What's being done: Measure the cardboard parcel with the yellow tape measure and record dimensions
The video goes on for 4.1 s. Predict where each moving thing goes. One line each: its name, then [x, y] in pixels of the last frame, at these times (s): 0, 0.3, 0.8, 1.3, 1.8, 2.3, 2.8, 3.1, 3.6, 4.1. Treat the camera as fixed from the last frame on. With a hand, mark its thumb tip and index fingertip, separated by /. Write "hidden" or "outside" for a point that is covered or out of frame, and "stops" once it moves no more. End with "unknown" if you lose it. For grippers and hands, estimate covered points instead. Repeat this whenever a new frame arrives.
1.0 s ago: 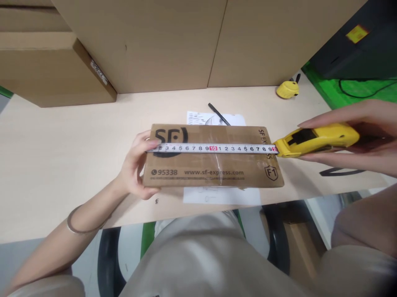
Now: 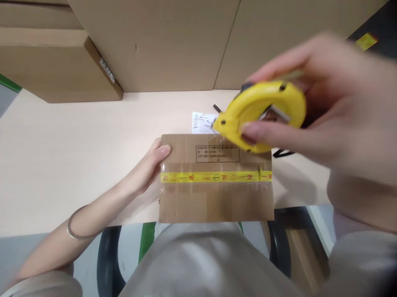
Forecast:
yellow tape measure with black strap: [218, 162] [227, 170] stops
black pen: [220, 112] [220, 112] [226, 120] [256, 104] [253, 110] [252, 111] [254, 108] [253, 110] stops

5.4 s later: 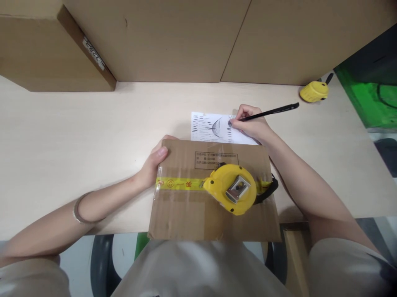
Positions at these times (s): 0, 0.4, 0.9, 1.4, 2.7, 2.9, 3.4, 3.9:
yellow tape measure with black strap: [232, 189] [232, 189] [232, 189] [232, 189] [232, 189] [232, 189] [228, 198] [163, 177]
black pen: [264, 114] [265, 111] [263, 114] [265, 110] [246, 113] [238, 120] stops
left hand: [164, 146]/[177, 146] [164, 145]/[177, 146] [164, 145]/[176, 146] [165, 145]/[178, 146] [165, 145]/[178, 142] [163, 148]/[177, 142] [145, 146]/[178, 154] [161, 154]/[179, 137]
right hand: [226, 124]/[238, 121] [226, 124]/[238, 122] [226, 125]/[238, 123] [226, 125]/[237, 123] [236, 121]/[254, 128] [240, 115]/[254, 125] [218, 219]/[222, 177] [163, 183]/[138, 160]

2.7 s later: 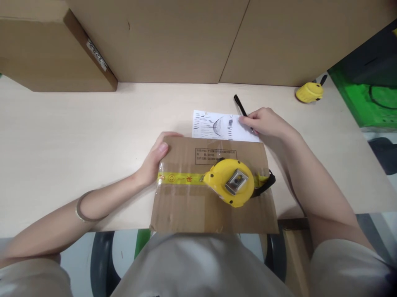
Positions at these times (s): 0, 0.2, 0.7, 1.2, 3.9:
yellow tape measure with black strap: [231, 181] [231, 181] [227, 190] [166, 170] [269, 164]
black pen: [244, 113] [236, 119] stops
left hand: [166, 142]/[178, 140] [164, 145]/[178, 140] [147, 142]/[179, 150] [163, 151]/[180, 134] [212, 234]/[248, 248]
right hand: [234, 121]/[252, 127] [239, 114]/[252, 124] [218, 212]/[221, 171] [165, 177]/[141, 154] [254, 153]/[248, 166]

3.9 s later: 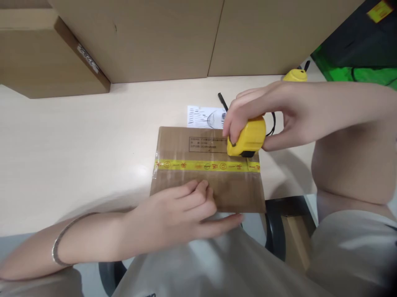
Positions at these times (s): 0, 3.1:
small SF Express cardboard parcel: [208, 168] [216, 147]
yellow tape measure with black strap: [246, 137] [273, 98]
left hand: [204, 210]/[236, 218] [166, 184]/[143, 108]
right hand: [231, 128]/[232, 145] [256, 122]/[248, 50]

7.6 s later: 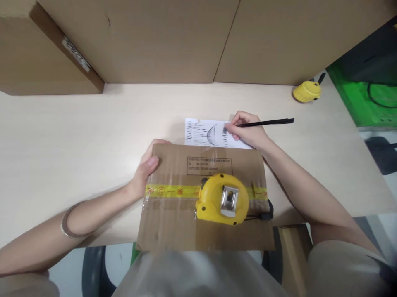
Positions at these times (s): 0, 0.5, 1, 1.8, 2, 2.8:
black pen: [261, 123] [260, 123] [260, 124] [262, 120] [254, 102] [218, 125]
right hand: [221, 130]/[233, 129] [220, 129]/[233, 129] [222, 130]/[234, 130] [224, 127]/[237, 129] [232, 112]/[244, 127] [221, 125]/[236, 131]

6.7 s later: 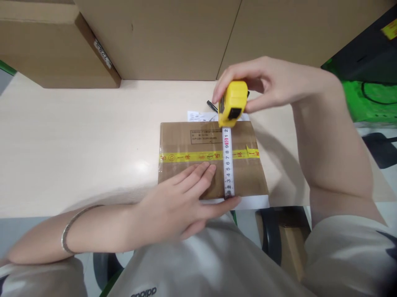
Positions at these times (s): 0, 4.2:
yellow tape measure with black strap: [233, 103] [216, 159]
right hand: [233, 114]/[214, 104] [228, 103]/[238, 113]

